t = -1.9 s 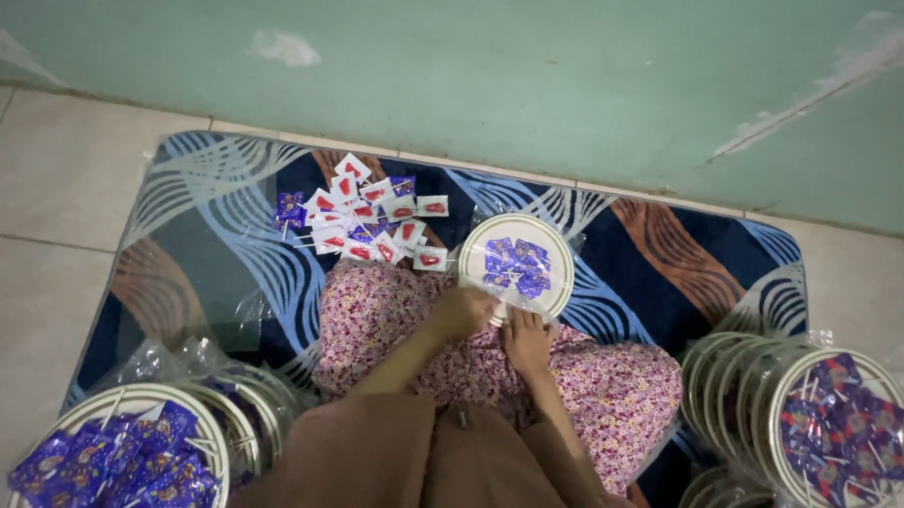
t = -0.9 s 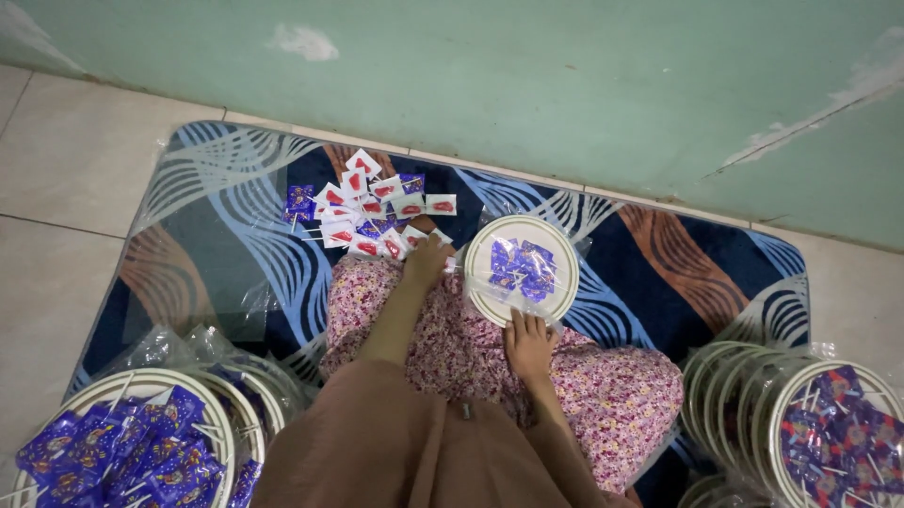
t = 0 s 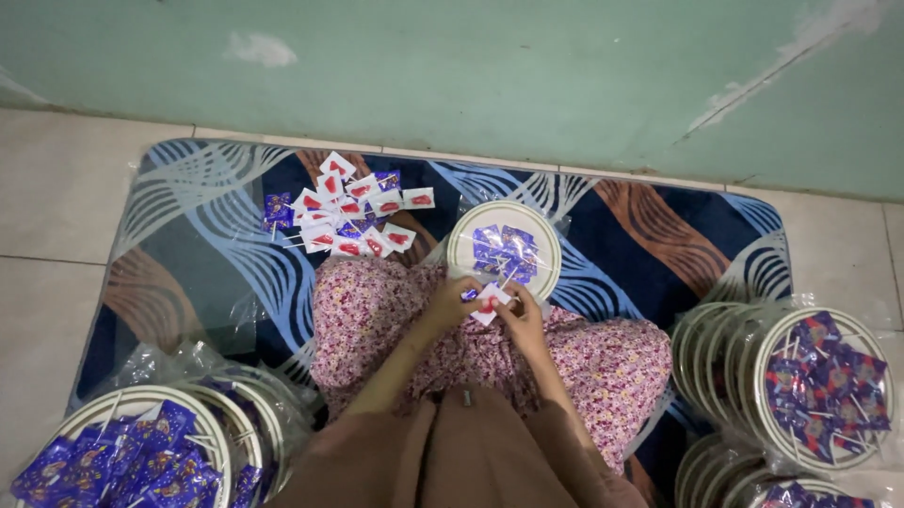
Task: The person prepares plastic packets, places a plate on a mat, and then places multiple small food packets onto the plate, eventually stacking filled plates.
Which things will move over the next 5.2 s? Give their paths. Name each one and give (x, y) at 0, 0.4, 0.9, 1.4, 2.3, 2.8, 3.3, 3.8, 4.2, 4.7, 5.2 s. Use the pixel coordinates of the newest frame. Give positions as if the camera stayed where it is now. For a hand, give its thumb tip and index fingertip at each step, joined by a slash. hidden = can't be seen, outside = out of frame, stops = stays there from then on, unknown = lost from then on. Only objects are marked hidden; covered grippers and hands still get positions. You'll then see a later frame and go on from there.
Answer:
purple and white wrapped lollipop: (489, 303) (522, 304) (503, 308) hidden hidden hidden hidden hidden hidden hidden hidden
purple and white wrapped lollipop: (469, 294) (485, 303) (495, 298) hidden hidden hidden hidden hidden hidden hidden hidden
bunch of purple wrapped lollipops: hidden hidden hidden hidden (389, 204) (398, 215) (404, 218) (404, 220) (451, 223) (492, 304) (500, 300)
left hand: (490, 304)/(484, 291) (482, 309)/(493, 299) (494, 295)/(498, 290) (494, 292)/(496, 282) (415, 234)/(415, 222) (414, 241)/(421, 211) (416, 229)/(424, 209) (417, 224)/(420, 219) (450, 228)/(446, 221) (501, 320)/(478, 299) (487, 292)/(484, 294)
right hand: (491, 297)/(501, 285) (525, 307)/(533, 306) (494, 326)/(498, 322) (498, 304)/(504, 288) (493, 302)/(502, 288) (492, 300)/(501, 286) (493, 299)/(501, 285) (494, 300)/(503, 287) (510, 290)/(505, 286) (532, 318)/(537, 310) (510, 312)/(515, 304)

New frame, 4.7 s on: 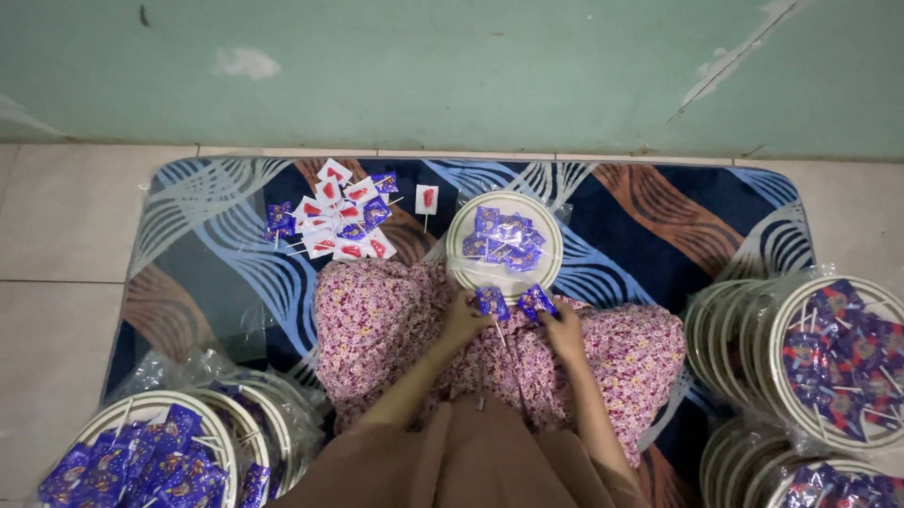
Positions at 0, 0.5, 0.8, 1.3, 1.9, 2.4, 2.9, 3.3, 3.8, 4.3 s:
bunch of purple wrapped lollipops: hidden hidden (367, 254) (367, 254) (359, 245) (379, 243) (379, 231) (384, 228) (493, 321) (497, 298)
left hand: (503, 317)/(480, 297) (488, 290)/(484, 293) (491, 304)/(494, 286) (490, 305)/(490, 281) (378, 262)/(326, 227) (394, 228)/(392, 229) (393, 235)/(388, 228) (395, 242)/(396, 235) (490, 318)/(489, 302) (495, 305)/(486, 293)
right hand: (534, 313)/(539, 305) (512, 309)/(517, 301) (500, 305)/(502, 291) (500, 302)/(506, 284) (494, 299)/(502, 281) (494, 298)/(503, 281) (497, 300)/(506, 282) (495, 298)/(504, 280) (508, 305)/(504, 302) (490, 323)/(491, 298)

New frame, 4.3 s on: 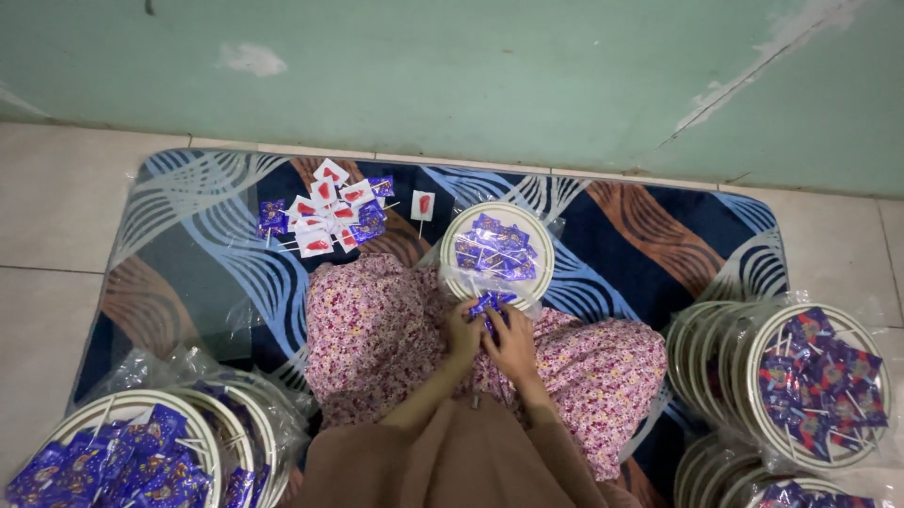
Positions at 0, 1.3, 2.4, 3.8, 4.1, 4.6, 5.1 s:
bunch of purple wrapped lollipops: (369, 222) (369, 222) (370, 210) (466, 307) (480, 300) hidden hidden
left hand: (485, 311)/(477, 299) (489, 302)/(485, 292) (371, 229)/(372, 210) (480, 296)/(453, 295) (480, 288)/(467, 288) (465, 301)/(456, 278) (485, 311)/(472, 285)
right hand: (481, 330)/(483, 305) (493, 317)/(501, 302) (484, 309)/(493, 290) (472, 336)/(477, 308) (489, 321)/(490, 308) (482, 314)/(505, 293) (483, 316)/(502, 290)

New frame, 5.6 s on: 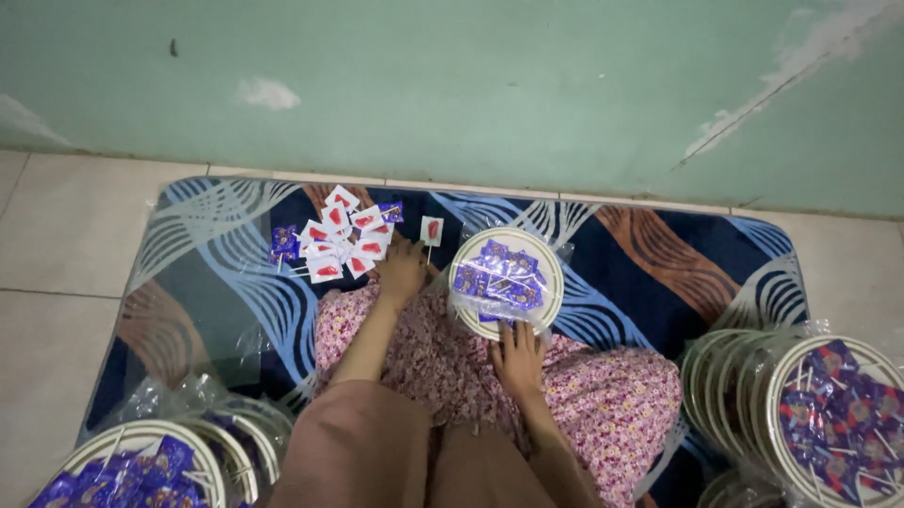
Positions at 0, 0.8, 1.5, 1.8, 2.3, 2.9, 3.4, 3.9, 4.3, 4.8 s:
purple and white wrapped lollipop: (431, 230) (415, 235) (401, 239) (445, 257) (493, 323) (506, 327) hidden hidden hidden hidden
left hand: (423, 264)/(422, 241) (386, 235)/(387, 232) (398, 250)/(397, 250) (443, 259)/(438, 281) (497, 326)/(491, 336) (487, 331)/(488, 315) (490, 334)/(492, 314) (491, 330)/(490, 314) (485, 309)/(488, 299) (378, 282)/(354, 276)
right hand: (490, 342)/(502, 320) (493, 336)/(503, 313) (493, 339)/(502, 317) (495, 336)/(503, 318) (493, 355)/(494, 329) (518, 344)/(522, 321) (496, 342)/(502, 318) (496, 337)/(501, 315) stops

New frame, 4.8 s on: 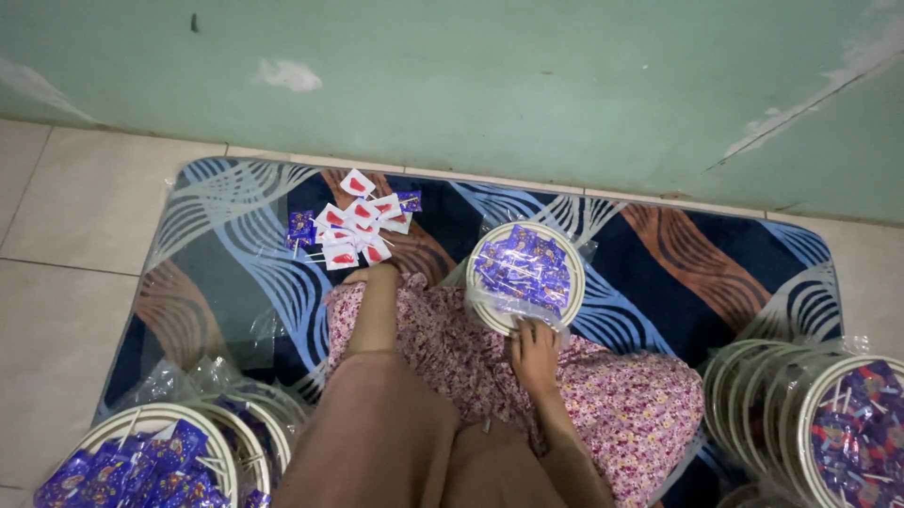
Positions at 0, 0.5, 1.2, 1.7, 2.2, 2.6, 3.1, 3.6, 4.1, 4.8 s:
bunch of purple wrapped lollipops: (340, 257) (339, 251) (353, 233) (382, 232) (483, 311) (500, 345) (497, 330) (522, 332) (515, 327) hidden
left hand: (395, 275)/(370, 267) (351, 260)/(324, 258) (375, 245)/(363, 231) (381, 238)/(393, 229) (496, 302)/(499, 290) (513, 334)/(520, 321) (500, 317)/(493, 303) (501, 294)/(485, 286) (505, 337)/(509, 325) (511, 331)/(518, 311)
right hand: (511, 332)/(515, 318) (510, 332)/(516, 319) (511, 332)/(518, 321) (512, 336)/(516, 324) (512, 340)/(530, 318) (526, 344)/(522, 325) (545, 364)/(537, 349) (535, 348)/(539, 325) (511, 352)/(518, 328) (508, 339)/(522, 311)

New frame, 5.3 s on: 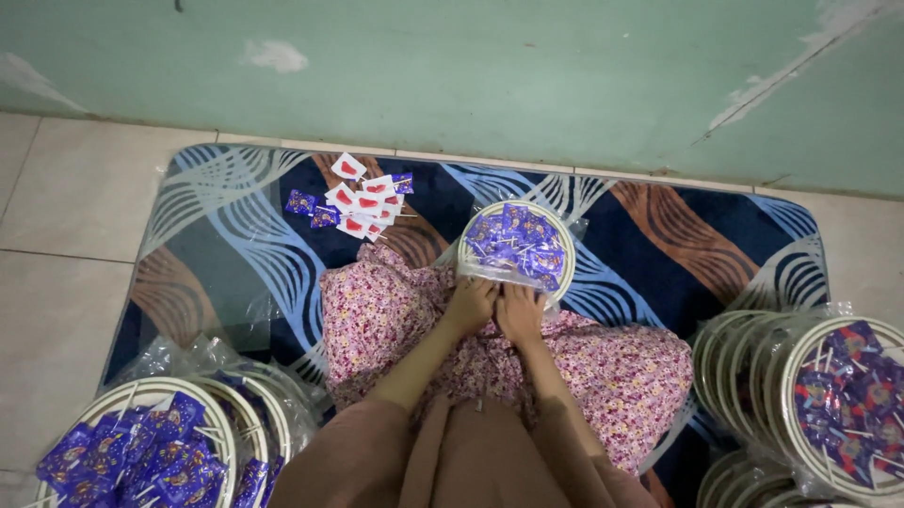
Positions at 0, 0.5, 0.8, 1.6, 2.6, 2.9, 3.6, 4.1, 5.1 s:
pair of purple wrapped lollipops: (312, 209) (312, 209) (298, 196) (303, 208) (509, 300) (511, 298) hidden hidden hidden
left hand: (496, 299)/(500, 287) (473, 274)/(472, 272) (346, 209)/(331, 190) (309, 215)/(309, 214) (496, 305)/(498, 299) (485, 291)/(485, 286) (487, 294)/(490, 286) (484, 292)/(482, 287) (402, 202)/(404, 189)
right hand: (497, 298)/(502, 277) (503, 305)/(502, 282) (501, 307)/(508, 280) (500, 304)/(506, 279) (525, 312)/(528, 306) (516, 309)/(521, 292) (503, 306)/(526, 287) (503, 308)/(513, 287) (503, 300)/(510, 282)

